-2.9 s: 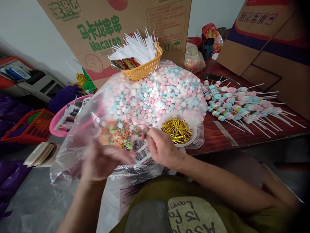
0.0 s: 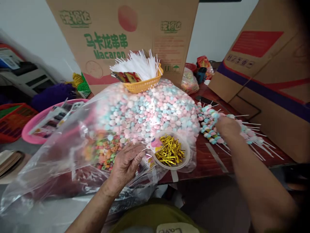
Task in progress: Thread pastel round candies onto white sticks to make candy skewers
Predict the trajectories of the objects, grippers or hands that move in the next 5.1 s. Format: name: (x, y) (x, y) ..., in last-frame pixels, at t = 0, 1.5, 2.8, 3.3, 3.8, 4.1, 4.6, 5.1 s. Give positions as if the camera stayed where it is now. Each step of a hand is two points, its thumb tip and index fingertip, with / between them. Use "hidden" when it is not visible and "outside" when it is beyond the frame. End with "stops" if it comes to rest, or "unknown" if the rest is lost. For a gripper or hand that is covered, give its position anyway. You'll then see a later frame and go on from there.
pastel candy skewer: hidden (175, 168) (160, 175) (151, 190) (144, 181) (134, 206) (137, 195) (139, 182)
clear printed candy wrapper: (149, 150) (157, 168) (148, 180) (144, 195) (143, 182) (133, 208) (137, 195) (139, 183)
left hand: (145, 154)/(149, 151) (165, 177)/(161, 164) (157, 198)/(159, 188) (153, 228)/(148, 209) (146, 192)/(146, 192) (151, 193)/(147, 200) (150, 194)/(148, 199) (149, 195)/(149, 196)

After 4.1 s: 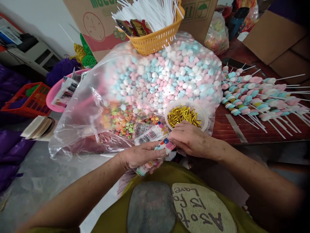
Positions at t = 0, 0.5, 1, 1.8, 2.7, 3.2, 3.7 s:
pastel candy skewer: (153, 161) (154, 153) (156, 144) (159, 130) (164, 124) (167, 138) (166, 147)
clear printed candy wrapper: (152, 162) (154, 153) (156, 144) (159, 131) (164, 126) (166, 139) (166, 150)
gold twist tie: hidden hidden hidden hidden (180, 107) (165, 120) (169, 133)
left hand: (169, 151)/(164, 158) (167, 154)/(164, 158) (166, 154)/(165, 156) (163, 127)/(161, 127) (172, 116)/(169, 117) (173, 124)/(172, 124) (172, 134)/(172, 134)
right hand: (172, 137)/(175, 142) (165, 142)/(168, 150) (173, 156)/(174, 161) (182, 116)/(180, 118) (184, 111)/(177, 111) (174, 120)/(174, 101) (172, 136)/(169, 140)

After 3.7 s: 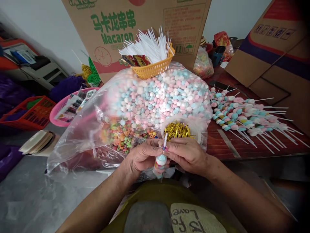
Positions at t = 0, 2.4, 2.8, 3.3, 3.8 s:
clear printed candy wrapper: hidden (152, 147) (171, 145) (183, 142) (168, 137)
left hand: (166, 150)/(167, 150) (152, 141)/(154, 145) (169, 148)/(165, 148) (181, 145)/(180, 147) (164, 141)/(170, 140)
right hand: (166, 152)/(164, 156) (195, 156)/(195, 146) (176, 142)/(184, 150) (187, 136)/(196, 148) (230, 130)/(231, 134)

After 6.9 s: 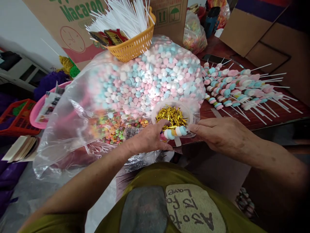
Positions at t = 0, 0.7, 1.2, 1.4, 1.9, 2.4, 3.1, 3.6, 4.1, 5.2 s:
clear printed candy wrapper: (162, 136) (160, 140) (160, 132) (159, 139) (160, 152) (159, 135) (169, 140) (163, 129) (150, 145) (143, 142)
pastel candy skewer: (173, 133) (171, 136) (171, 131) (173, 134) (167, 146) (168, 135) (170, 140) (163, 129) (150, 145) (143, 142)
left hand: (171, 150)/(169, 127) (164, 155)/(163, 151) (164, 138)/(157, 132) (167, 155)/(165, 148) (165, 175)/(158, 164) (165, 143)/(157, 137) (180, 156)/(173, 145) (163, 138)/(166, 122) (161, 134)/(162, 141) (154, 138)/(156, 142)

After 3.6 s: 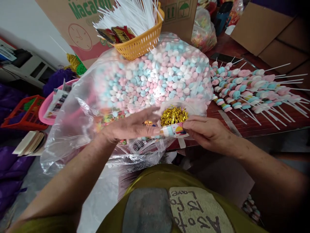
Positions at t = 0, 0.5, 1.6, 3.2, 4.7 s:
clear printed candy wrapper: (169, 131) (155, 147) (148, 144) (151, 139) (146, 153)
pastel candy skewer: (169, 131) (155, 147) (148, 144) (152, 138) (147, 151)
gold twist tie: hidden hidden hidden (181, 115) (151, 137)
left hand: (170, 141)/(172, 124) (167, 137)/(168, 144) (160, 140)/(161, 144) (157, 129)/(156, 129) (152, 138)/(156, 128)
right hand: (185, 132)/(177, 134) (175, 126)/(165, 124) (157, 120)/(158, 119) (183, 117)/(179, 119) (151, 139)/(149, 139)

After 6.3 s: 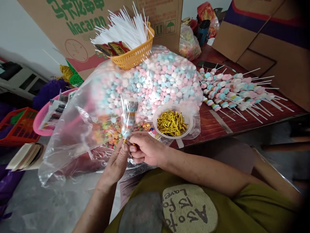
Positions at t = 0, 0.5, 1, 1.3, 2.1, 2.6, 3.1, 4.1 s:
clear printed candy wrapper: hidden (149, 137) (144, 143) (140, 137) (163, 121) (183, 117) (183, 113) (164, 114)

